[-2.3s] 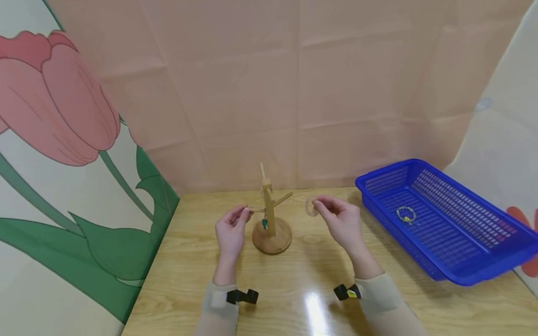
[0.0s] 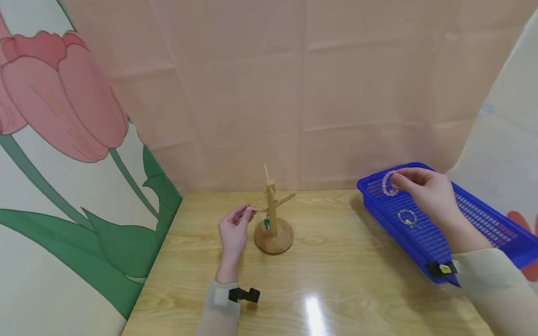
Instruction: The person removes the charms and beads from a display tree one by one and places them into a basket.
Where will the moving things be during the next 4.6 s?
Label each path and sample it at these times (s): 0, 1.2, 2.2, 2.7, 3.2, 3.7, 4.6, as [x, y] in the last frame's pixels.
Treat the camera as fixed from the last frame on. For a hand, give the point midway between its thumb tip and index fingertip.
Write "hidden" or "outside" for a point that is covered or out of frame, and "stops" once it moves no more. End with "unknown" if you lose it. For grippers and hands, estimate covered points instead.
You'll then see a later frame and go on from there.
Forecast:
pale pink bead bracelet: [391, 184] [420, 200] [424, 215] [425, 222] stops
right hand: [404, 176] [433, 193] [438, 210] [439, 217] [445, 221] stops

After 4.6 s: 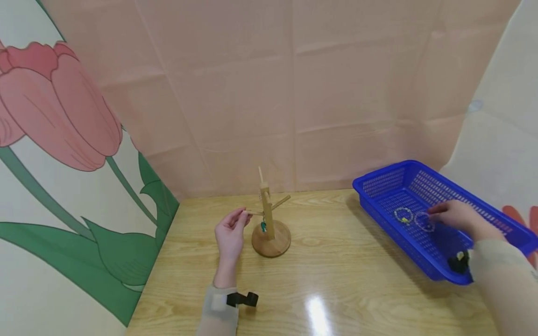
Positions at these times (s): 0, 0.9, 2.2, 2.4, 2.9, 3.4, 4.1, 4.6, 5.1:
right hand: [441, 215] [443, 214] [441, 209] [439, 206] [429, 196] [418, 190] [401, 187] [382, 192] [370, 197]

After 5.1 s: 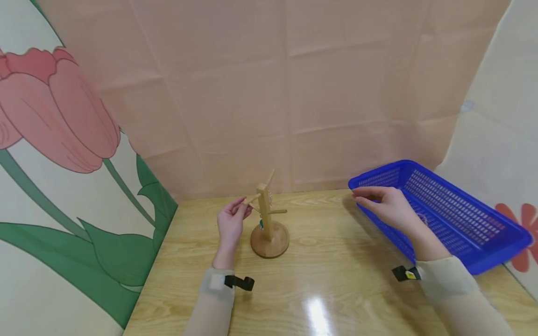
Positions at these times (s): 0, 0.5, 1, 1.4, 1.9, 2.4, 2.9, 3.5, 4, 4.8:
right hand: [365, 196] [349, 200] [338, 201] [332, 202] [328, 203] [322, 203] [308, 201] [291, 201] [283, 201] [282, 201]

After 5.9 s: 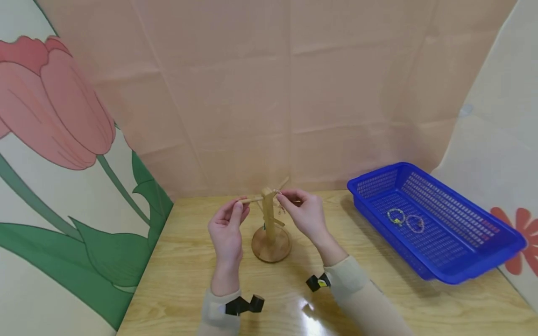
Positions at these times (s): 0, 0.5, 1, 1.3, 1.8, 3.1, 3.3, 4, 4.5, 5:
pink bead bracelet with dangling charm: [281, 200] [287, 191] [290, 189] [293, 186] [307, 185] [376, 180] [377, 180] [393, 179] [401, 184] [401, 197]
right hand: [288, 195] [296, 185] [299, 183] [302, 180] [318, 180] [391, 174] [392, 175] [407, 174] [414, 180] [414, 191]

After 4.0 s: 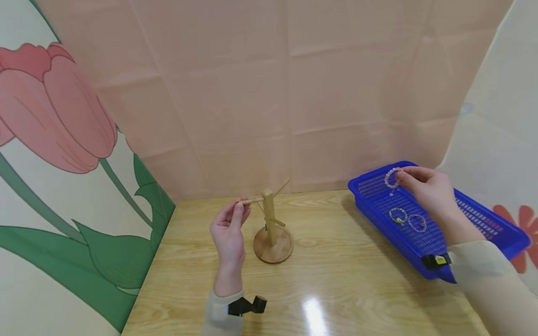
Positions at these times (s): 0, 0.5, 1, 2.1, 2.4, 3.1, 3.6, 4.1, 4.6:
pink bead bracelet with dangling charm: [393, 178] [401, 184] [402, 196] [402, 206] [402, 204] [391, 201] [384, 201] [382, 204] [380, 204]
right hand: [408, 173] [415, 179] [415, 190] [416, 199] [415, 197] [403, 197] [396, 197] [396, 201] [398, 201]

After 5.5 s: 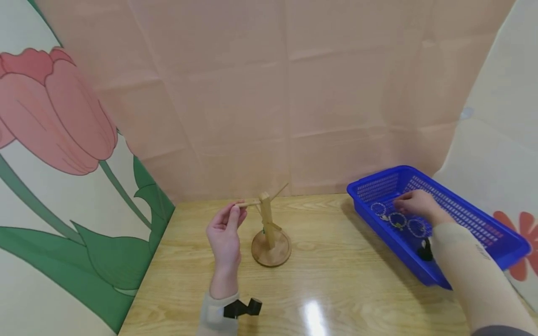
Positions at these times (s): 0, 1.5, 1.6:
right hand: [406, 203] [397, 184] unknown

